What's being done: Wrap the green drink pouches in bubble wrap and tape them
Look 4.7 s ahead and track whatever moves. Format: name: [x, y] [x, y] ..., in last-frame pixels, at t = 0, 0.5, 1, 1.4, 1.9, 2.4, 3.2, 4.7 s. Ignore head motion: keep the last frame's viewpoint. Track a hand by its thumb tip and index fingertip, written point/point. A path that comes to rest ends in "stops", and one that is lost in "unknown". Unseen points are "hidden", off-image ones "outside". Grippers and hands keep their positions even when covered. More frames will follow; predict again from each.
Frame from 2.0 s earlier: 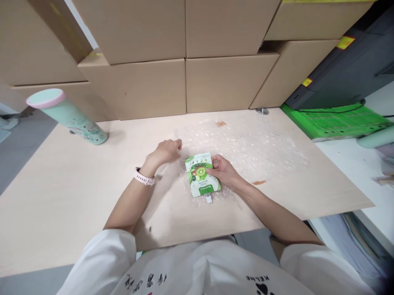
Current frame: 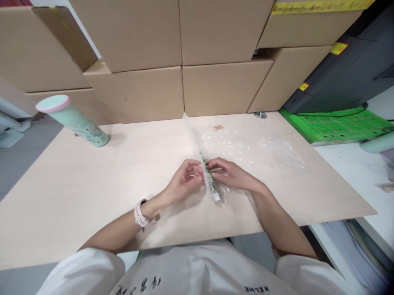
green and white drink pouch: [209, 175] [225, 168] [222, 168] [219, 170] [211, 174] [225, 173] [225, 166] [224, 167]
clear bubble wrap sheet: [243, 158] [247, 154] [247, 153] [245, 155] [240, 159] [240, 156] [236, 154] [223, 153]
left hand: [203, 178]/[201, 166] [234, 179]/[236, 171] [236, 179]/[234, 176] [235, 182]/[234, 178] [197, 172]/[192, 161] [231, 191]/[239, 175] [240, 192]/[241, 174] [235, 185]/[240, 168]
right hand: [212, 175]/[206, 171] [230, 172]/[231, 173] [235, 155]/[232, 154] [228, 159]/[225, 161] [220, 166]/[216, 164] [221, 166]/[221, 166] [239, 154]/[235, 152] [237, 154]/[238, 153]

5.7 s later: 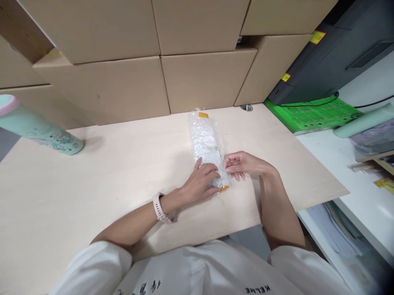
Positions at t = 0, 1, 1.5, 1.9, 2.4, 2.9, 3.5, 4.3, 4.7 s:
green and white drink pouch: [211, 167] [212, 168] [210, 174] [212, 172] [207, 160] [204, 160] [202, 160] [202, 161] [205, 147]
clear bubble wrap sheet: [209, 152] [206, 150] [200, 158] [212, 175] [207, 161] [204, 161] [202, 161] [202, 161] [205, 148]
left hand: [221, 189]/[221, 178] [221, 189]/[217, 178] [184, 154]/[208, 142] [201, 163]/[204, 141] [208, 158]/[204, 150] [202, 162]/[202, 143] [200, 164]/[201, 146] [188, 154]/[189, 145] [195, 154]/[190, 135]
right hand: [224, 171]/[225, 170] [214, 160]/[218, 157] [215, 169]/[212, 157] [220, 168]/[217, 149] [215, 150]/[226, 148] [203, 160]/[200, 142] [201, 161]/[197, 145] [211, 151]/[218, 159] [212, 153]/[217, 137]

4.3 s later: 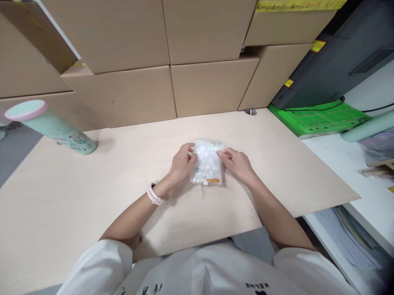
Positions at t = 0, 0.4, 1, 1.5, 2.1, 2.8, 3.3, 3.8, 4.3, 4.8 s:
green and white drink pouch: [207, 161] [211, 148] [208, 167] [206, 169] [201, 167] [190, 168] [190, 167] [203, 164] [193, 173] [193, 173]
clear bubble wrap sheet: [207, 162] [211, 149] [221, 139] [229, 132] [228, 156] [237, 155] [237, 154] [242, 159] stops
left hand: [194, 155]/[195, 146] [201, 154]/[196, 136] [191, 148]/[190, 143] [222, 180]/[221, 169] [189, 157]/[188, 159] [183, 144]/[181, 146] [184, 157]/[181, 149] [185, 156]/[183, 152] [185, 156]/[183, 152] [187, 157]/[182, 155]
right hand: [216, 152]/[223, 161] [217, 154]/[222, 139] [243, 141]/[237, 142] [266, 135]/[254, 131] [235, 152]/[229, 151] [203, 177]/[194, 161] [205, 166]/[202, 155] [208, 162]/[209, 152] [197, 170]/[202, 154] [201, 170]/[199, 168]

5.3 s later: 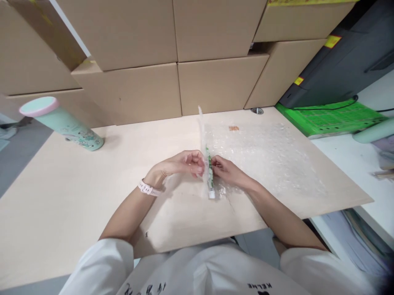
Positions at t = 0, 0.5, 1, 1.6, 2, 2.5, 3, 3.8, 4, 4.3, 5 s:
green and white drink pouch: [209, 170] [226, 167] [224, 167] [217, 168] [217, 169] [217, 170] [232, 164] [234, 167] [230, 167] [223, 168] [220, 169]
clear bubble wrap sheet: [255, 157] [258, 158] [257, 158] [251, 155] [252, 155] [250, 156] [247, 151] [250, 155] [241, 155] [226, 154] [222, 156]
left hand: [205, 172]/[205, 167] [232, 201]/[240, 179] [235, 200]/[234, 186] [232, 195]/[232, 182] [211, 174]/[206, 164] [218, 176]/[207, 155] [239, 186]/[248, 175] [235, 179]/[231, 159] [227, 168]/[217, 155] [241, 185]/[242, 169] [235, 193]/[239, 183]
right hand: [211, 168]/[211, 168] [221, 168]/[224, 168] [222, 169]/[225, 168] [224, 162]/[222, 161] [226, 162]/[222, 161] [222, 167]/[219, 162] [236, 166]/[237, 168] [236, 159]/[236, 159] [232, 160]/[232, 159] [223, 168]/[224, 166] [239, 156]/[248, 162]

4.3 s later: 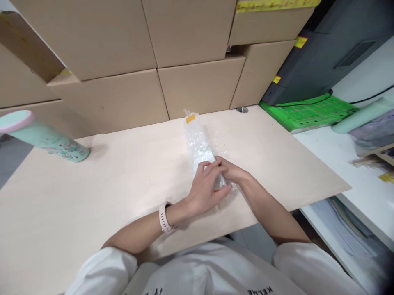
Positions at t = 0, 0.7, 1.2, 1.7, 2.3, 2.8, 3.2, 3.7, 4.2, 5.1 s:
green and white drink pouch: [209, 170] [208, 170] [205, 170] [204, 172] [211, 181] [210, 161] [204, 161] [206, 162] [204, 162] [196, 162]
clear bubble wrap sheet: [211, 156] [209, 157] [205, 156] [201, 158] [203, 167] [210, 163] [204, 162] [206, 163] [204, 163] [212, 141]
left hand: [227, 185]/[227, 168] [223, 193]/[227, 182] [217, 187]/[222, 179] [212, 186]/[219, 189] [182, 163]/[202, 142] [204, 157]/[204, 147] [201, 162]/[196, 142] [206, 173]/[203, 150] [190, 154]/[187, 146] [197, 154]/[192, 142]
right hand: [210, 170]/[211, 167] [226, 156]/[235, 161] [215, 161]/[217, 165] [210, 166]/[215, 165] [215, 171]/[210, 159] [215, 150]/[219, 145] [204, 159]/[204, 140] [198, 165]/[200, 145] [220, 144]/[222, 150] [225, 142]/[214, 140]

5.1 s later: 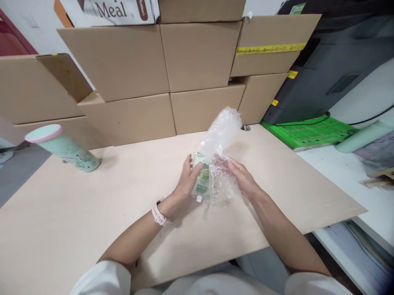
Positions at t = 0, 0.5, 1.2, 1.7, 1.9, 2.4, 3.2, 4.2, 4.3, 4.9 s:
green and white drink pouch: [202, 175] [208, 176] [193, 177] [199, 184] [208, 188] [194, 187] [189, 194] [207, 193] stops
clear bubble wrap sheet: [218, 156] [222, 159] [225, 165] [228, 172] [231, 176] [230, 187] [235, 181] [243, 178] stops
left hand: [203, 168]/[198, 156] [215, 195]/[213, 171] [191, 189]/[193, 174] [173, 185]/[177, 174] [164, 190]/[164, 175] [173, 201]/[175, 196] [171, 204]/[173, 198] [209, 225]/[215, 207] [215, 225]/[222, 209] [216, 219]/[220, 209]
right hand: [231, 157]/[219, 155] [242, 153]/[230, 155] [235, 159]/[231, 154] [218, 179]/[223, 188] [216, 178]/[226, 184] [198, 180]/[204, 179] [192, 188]/[200, 186] [212, 196]/[213, 197] [218, 196]/[221, 197] [221, 194]/[219, 197]

